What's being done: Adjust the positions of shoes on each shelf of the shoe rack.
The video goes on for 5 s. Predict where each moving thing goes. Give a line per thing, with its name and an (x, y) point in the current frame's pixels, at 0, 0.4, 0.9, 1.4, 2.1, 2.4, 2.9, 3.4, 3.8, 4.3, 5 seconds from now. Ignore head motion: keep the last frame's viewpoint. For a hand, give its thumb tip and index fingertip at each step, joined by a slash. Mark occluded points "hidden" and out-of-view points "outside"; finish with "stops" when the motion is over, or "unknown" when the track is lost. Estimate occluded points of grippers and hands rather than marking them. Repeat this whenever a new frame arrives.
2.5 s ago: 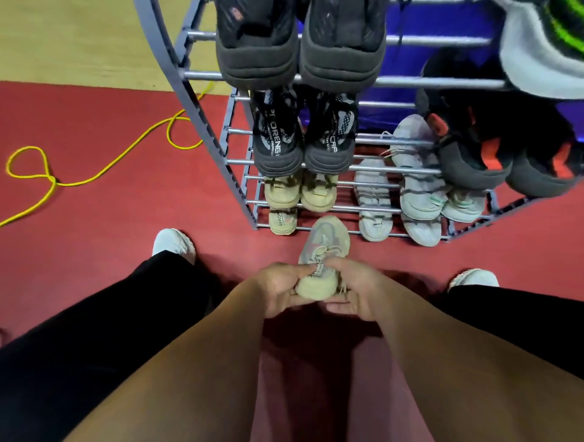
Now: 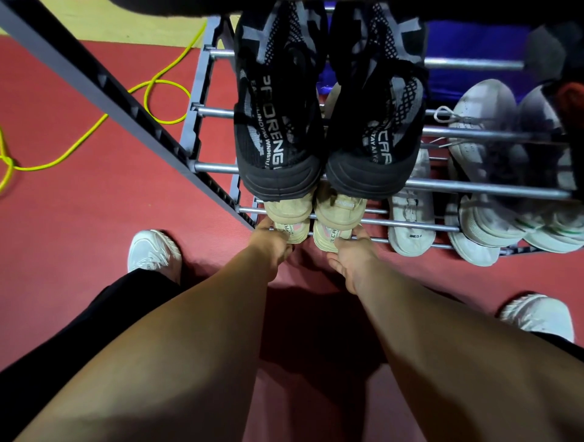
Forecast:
beige knit sneaker: (329, 234) (329, 234) (324, 233) (338, 211) stops
white sneaker with black heel lettering: (411, 205) (411, 205) (411, 205) (411, 205) (411, 205) (417, 202) (426, 209) (439, 242) stops
white sneaker with black heel lettering: (473, 244) (473, 244) (473, 244) (473, 244) (473, 244) (473, 244) (473, 249) (479, 252) (497, 266) outside outside
left hand: (287, 236)/(282, 221) (288, 233)/(279, 216) (286, 232)/(280, 216) (292, 240)/(298, 244) (432, 250)/(428, 255) (431, 235)/(418, 241) (430, 250)/(423, 235) (434, 250)/(420, 241) (427, 258)/(424, 260) (526, 347)/(517, 355) outside
right hand: (333, 242)/(339, 239) (335, 239)/(344, 232) (328, 239)/(338, 234) (338, 245)/(343, 239) (494, 291)/(483, 291) (502, 261)/(485, 264) (497, 242)/(484, 251) (501, 267)/(505, 265) (523, 303)/(519, 293) outside unknown

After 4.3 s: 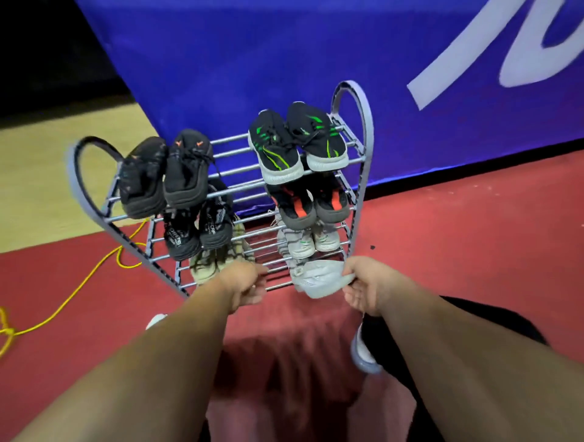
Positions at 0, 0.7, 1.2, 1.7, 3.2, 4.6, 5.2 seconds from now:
white sneaker with black heel lettering: (321, 277) (308, 244) (344, 254) (348, 260) (334, 273) (328, 269) (330, 269)
left hand: (266, 269)/(267, 273) (257, 242)/(260, 247) (305, 253)/(305, 264) (337, 258)/(335, 284) (292, 271)/(296, 275) (298, 275)/(294, 269) (301, 272)/(298, 270)
right hand: (344, 279)/(343, 275) (353, 231)/(343, 227) (382, 236)/(377, 238) (347, 251)/(346, 251) (338, 275)/(336, 266) (333, 267)/(335, 263) (334, 266)/(334, 260)

